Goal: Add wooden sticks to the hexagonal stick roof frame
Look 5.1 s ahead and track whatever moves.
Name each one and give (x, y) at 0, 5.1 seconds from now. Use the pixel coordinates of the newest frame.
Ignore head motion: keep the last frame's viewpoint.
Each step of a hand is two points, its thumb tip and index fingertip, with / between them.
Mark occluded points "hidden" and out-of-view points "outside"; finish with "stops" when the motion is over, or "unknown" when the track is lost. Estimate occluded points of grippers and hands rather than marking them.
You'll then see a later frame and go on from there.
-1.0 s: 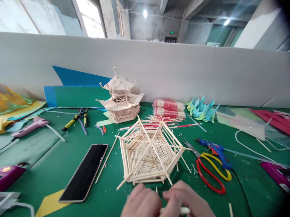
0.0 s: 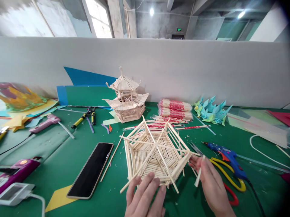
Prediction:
short wooden stick: (199, 172) (162, 174)
right hand: (199, 160)/(189, 158) (182, 168)/(174, 166)

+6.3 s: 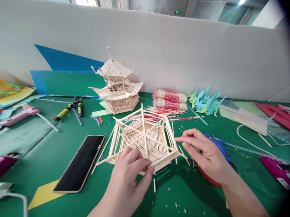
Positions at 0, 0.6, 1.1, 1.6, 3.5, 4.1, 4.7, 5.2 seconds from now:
short wooden stick: (163, 159) (160, 153) (149, 147) (132, 145) (131, 168) (143, 170) (142, 171) (145, 168)
left hand: (149, 164)/(152, 171) (145, 160)/(149, 166) (132, 164)/(135, 164) (117, 164)/(119, 162) (114, 185)/(120, 183) (130, 174)/(137, 173) (128, 175)/(134, 173) (129, 172)/(136, 173)
right hand: (184, 147)/(173, 142) (187, 149)/(179, 143) (168, 161)/(163, 159) (167, 160)/(164, 162) (196, 136)/(192, 128) (157, 168)/(151, 167) (154, 168)/(149, 168) (160, 165)/(154, 164)

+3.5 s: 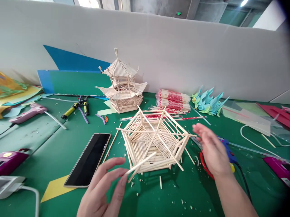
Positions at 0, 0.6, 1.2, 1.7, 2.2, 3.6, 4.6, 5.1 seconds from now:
short wooden stick: (141, 163) (153, 165) (151, 166) (154, 163) stops
left hand: (126, 179)/(132, 176) (140, 169)/(147, 167) (138, 170)/(144, 167) (139, 167)/(146, 168) (144, 165)/(150, 167) (140, 164)/(149, 164) (145, 165)/(149, 171) (145, 165)/(150, 171)
right hand: (202, 134)/(197, 126) (165, 163)/(160, 162) (163, 163)/(158, 164) (168, 161)/(162, 160) (167, 160)/(163, 163) (169, 159)/(165, 162) (166, 160)/(163, 164) (166, 159)/(164, 163)

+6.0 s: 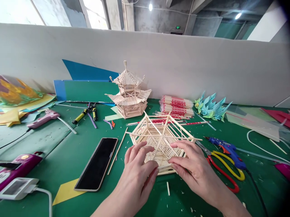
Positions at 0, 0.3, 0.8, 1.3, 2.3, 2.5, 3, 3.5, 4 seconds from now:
short wooden stick: (164, 169) (165, 167) (164, 168) (165, 167) (120, 157) (129, 156) (128, 159) stops
left hand: (153, 169)/(159, 172) (153, 168)/(159, 171) (152, 167)/(160, 168) (154, 166)/(161, 169) (121, 163)/(118, 158) (129, 162)/(129, 157) (130, 139)/(128, 137) (137, 131)/(136, 127) (133, 128)/(133, 125)
right hand: (175, 164)/(170, 165) (176, 164)/(170, 164) (176, 163)/(172, 163) (176, 163)/(172, 163) (207, 150)/(205, 142) (205, 150)/(203, 143) (206, 149)/(204, 142) (211, 150)/(211, 144) (210, 151)/(210, 143)

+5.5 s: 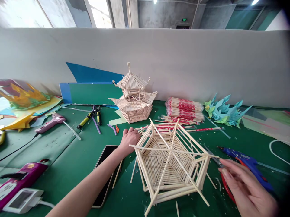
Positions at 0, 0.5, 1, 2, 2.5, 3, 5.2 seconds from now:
short wooden stick: (142, 130) (135, 128) (184, 185) (170, 194) (174, 192) (182, 191) (188, 194)
scissors with red and yellow handles: (224, 171) (224, 171) (224, 171) (224, 171) (224, 171) (224, 171) (233, 176)
left hand: (143, 138)/(142, 133) (136, 131)/(135, 130) (172, 185)/(176, 192) (155, 199)/(161, 199) (163, 196)/(168, 198) (163, 193)/(170, 199) (189, 200)/(194, 204)

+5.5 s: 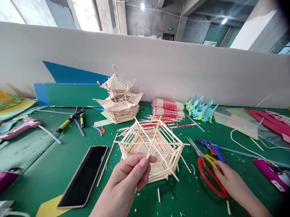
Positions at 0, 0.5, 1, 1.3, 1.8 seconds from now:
short wooden stick: (149, 154) (155, 150) (158, 157) (158, 159) (159, 163)
scissors with red and yellow handles: (207, 165) (197, 166) (188, 169) (182, 171) (183, 176)
left hand: (149, 157)/(156, 159) (156, 148)/(160, 146) (161, 162)/(169, 162) (162, 163)/(171, 165) (162, 165)/(173, 173)
right hand: (214, 165)/(211, 164) (203, 179)/(197, 155) unknown

